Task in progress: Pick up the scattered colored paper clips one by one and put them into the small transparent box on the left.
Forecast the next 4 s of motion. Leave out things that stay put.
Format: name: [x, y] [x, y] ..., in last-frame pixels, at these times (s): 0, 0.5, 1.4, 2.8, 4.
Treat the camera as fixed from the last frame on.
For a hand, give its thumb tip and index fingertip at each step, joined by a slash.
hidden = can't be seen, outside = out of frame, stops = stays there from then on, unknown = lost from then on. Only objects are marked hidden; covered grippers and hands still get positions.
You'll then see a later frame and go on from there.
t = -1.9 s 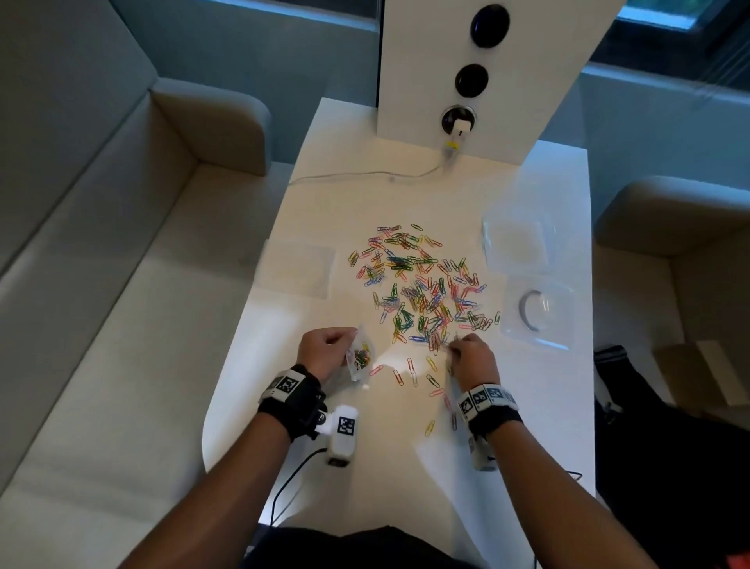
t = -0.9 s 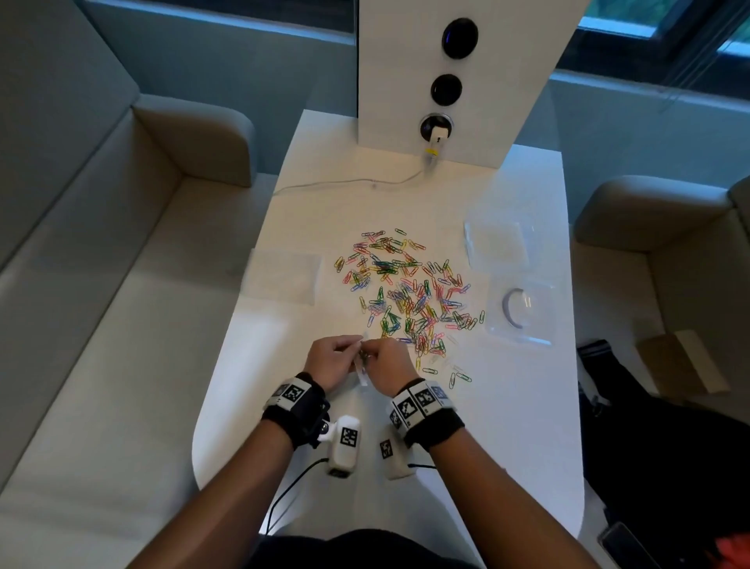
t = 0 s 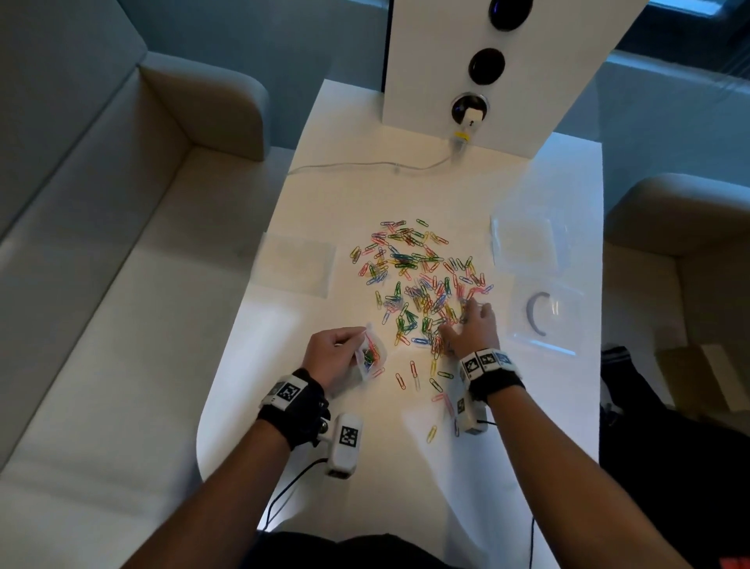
small clear plastic bag: [369, 354] [372, 354] [381, 354] [382, 342] [381, 344]
left hand: [360, 336]/[364, 331] [363, 335]/[368, 330] [375, 336]/[380, 332] [381, 324]/[390, 324] [371, 319]/[382, 317]
right hand: [442, 328]/[467, 303] [460, 329]/[463, 325] [400, 342]/[394, 330] [438, 318]/[436, 306] [448, 359]/[473, 340]

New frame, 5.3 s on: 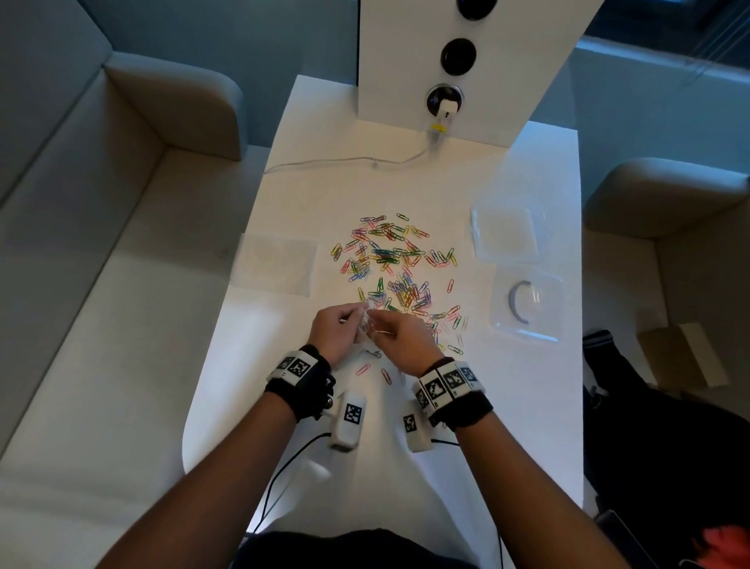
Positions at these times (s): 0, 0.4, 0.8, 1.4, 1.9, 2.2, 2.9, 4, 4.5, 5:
small clear plastic bag: [366, 331] [330, 322] [317, 319] [341, 321] [342, 318] [333, 317] [338, 319] [334, 320] [310, 322] [322, 327]
pile of colored paper clips: [395, 270] [395, 270] [375, 268] [382, 276] [382, 276] [382, 276] [375, 284] [368, 279] [368, 279] [380, 298]
left hand: [359, 309]/[368, 304] [322, 293]/[324, 286] [309, 290]/[311, 285] [334, 299]/[340, 295] [340, 292]/[348, 289] [322, 292]/[328, 287] [327, 295]/[333, 291] [328, 299]/[336, 302] [303, 298]/[309, 303] [315, 304]/[321, 305]
right hand: [374, 332]/[367, 314] [430, 270]/[441, 254] [391, 276]/[395, 259] [409, 298]/[410, 292] [352, 315]/[337, 314] [391, 249]/[387, 238] [384, 268]/[377, 257] [347, 314]/[339, 305] [363, 224]/[376, 209] [356, 281]/[347, 269]

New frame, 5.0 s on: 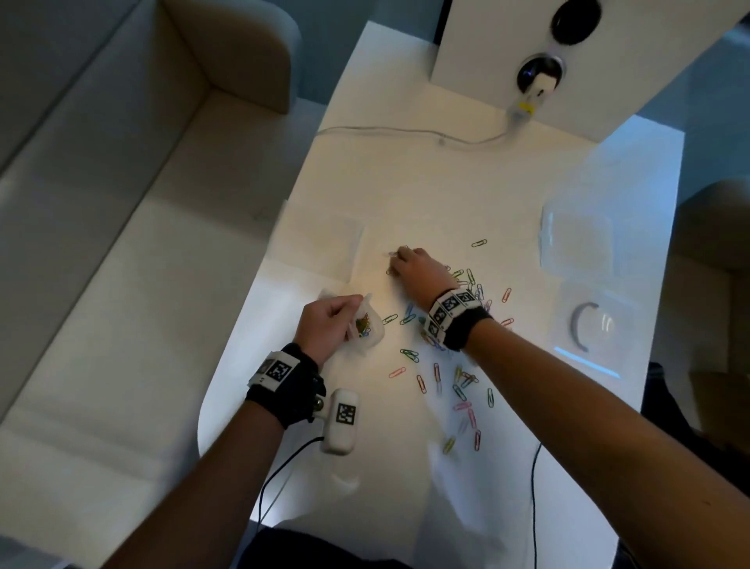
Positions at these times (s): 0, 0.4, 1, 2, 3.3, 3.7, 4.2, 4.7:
small clear plastic bag: [364, 325] [368, 333] [386, 330] [382, 327] [398, 331] [388, 331] [397, 341] [405, 345]
left hand: [360, 297]/[366, 299] [369, 305]/[375, 318] [384, 309]/[391, 327] [376, 298]/[381, 297] [401, 302]/[411, 309] [382, 304]/[381, 302] [392, 318]/[394, 317] [407, 321]/[412, 324]
right hand: [403, 274]/[394, 258] [456, 275]/[455, 272] [399, 319]/[394, 332] [445, 306]/[435, 302] [415, 320]/[402, 319] [453, 340]/[466, 304] [478, 329]/[481, 324] [411, 352]/[412, 331]

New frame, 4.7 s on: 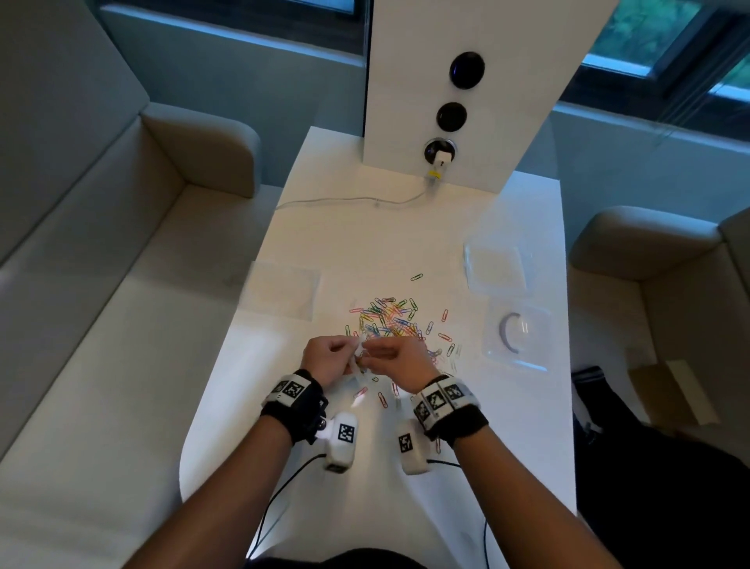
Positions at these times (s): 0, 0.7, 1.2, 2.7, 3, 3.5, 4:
small clear plastic bag: [359, 358] [338, 358] [353, 354] [319, 355] [334, 360] stops
pile of colored paper clips: [394, 321] [394, 321] [394, 321] [377, 320] [381, 328] stops
left hand: [358, 339]/[362, 341] [329, 338]/[333, 336] [349, 336]/[353, 336] [314, 331]/[319, 328] [330, 337]/[336, 335] [339, 333]/[346, 332] [328, 337]/[333, 344]
right hand: [363, 361]/[363, 346] [403, 357]/[411, 342] [411, 348]/[409, 341] [377, 343]/[367, 330] [396, 324]/[398, 320] [349, 349]/[344, 348] [361, 322]/[343, 320]

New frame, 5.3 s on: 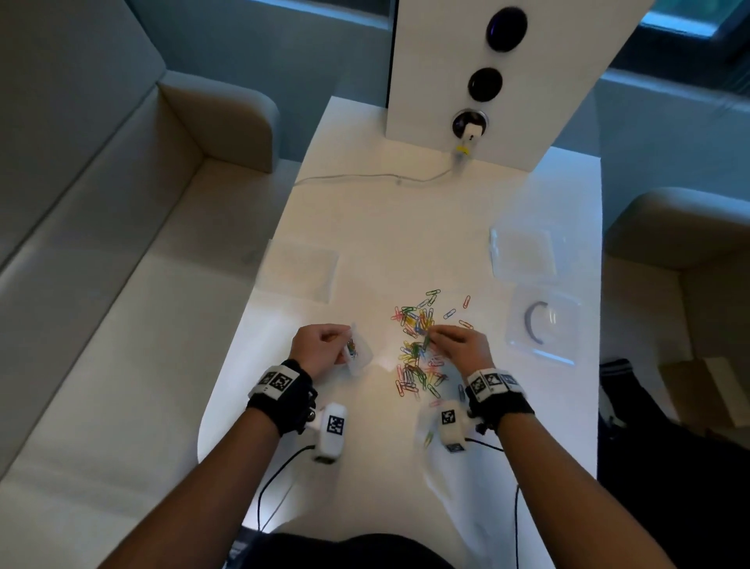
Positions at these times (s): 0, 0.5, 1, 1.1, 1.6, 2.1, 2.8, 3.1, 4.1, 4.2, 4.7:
small clear plastic bag: [356, 350] [365, 344] [365, 339] [365, 339] [366, 340] [374, 340] [356, 335] [344, 337] [354, 353] [357, 354] [372, 355]
pile of colored paper clips: [418, 346] [418, 346] [418, 346] [418, 346] [409, 354] [414, 355] [414, 355] [405, 362] [425, 378] stops
left hand: [353, 332]/[353, 333] [364, 328]/[368, 329] [354, 320]/[361, 320] [354, 320]/[361, 320] [356, 321]/[362, 319] [366, 321]/[371, 323] [339, 317]/[349, 315] [327, 321]/[336, 319] [343, 336]/[350, 336] [347, 337]/[355, 336] [369, 339]/[377, 339]
right hand: [432, 336]/[431, 329] [372, 347]/[364, 341] [418, 304]/[426, 280] [410, 316]/[430, 282] [417, 335]/[404, 330] [406, 311]/[404, 300] [444, 304]/[446, 292] [408, 309]/[421, 288] [450, 341]/[454, 338] [446, 343]/[444, 339] [380, 351]/[368, 353]

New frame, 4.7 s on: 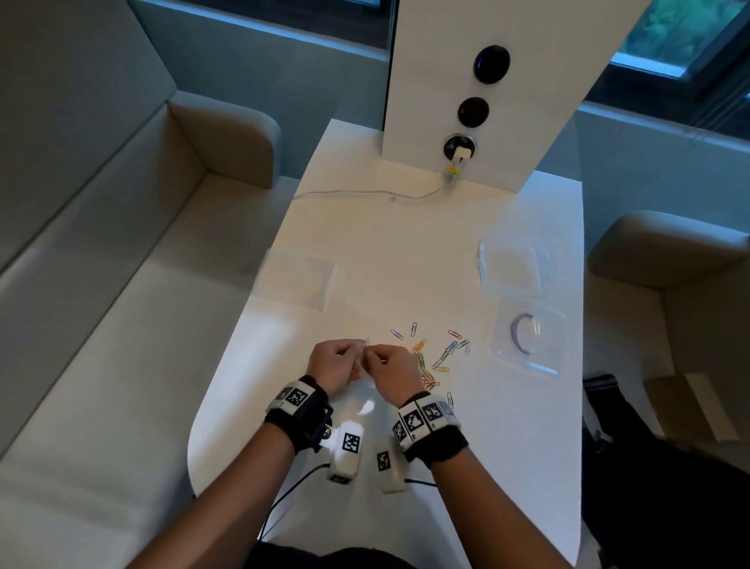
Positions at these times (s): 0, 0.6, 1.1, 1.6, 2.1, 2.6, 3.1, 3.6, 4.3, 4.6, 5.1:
small clear plastic bag: [363, 359] [360, 350] [361, 359] [374, 362] [368, 353] [352, 352] [366, 363] [367, 357] [344, 354] [353, 363] [359, 383]
pile of colored paper clips: [434, 364] [434, 364] [398, 370] [402, 379] [402, 379] [388, 387] [397, 377] [393, 384] [393, 384] [398, 386] [411, 422]
left hand: [361, 344]/[368, 344] [350, 331]/[357, 333] [355, 342]/[358, 344] [371, 347]/[376, 351] [359, 338]/[370, 343] [338, 335]/[348, 336] [351, 345]/[360, 346] [358, 343]/[371, 345] [324, 338]/[338, 336] [337, 346]/[348, 345] [346, 364]/[357, 366]
right hand: [372, 355]/[360, 357] [444, 351]/[452, 333] [421, 384]/[411, 367] [428, 352]/[426, 346] [387, 348]/[372, 339] [379, 366]/[384, 333] [407, 367]/[402, 367] [373, 356]/[373, 347] [407, 380]/[399, 354] [420, 424]/[408, 384] [423, 406]/[415, 404]

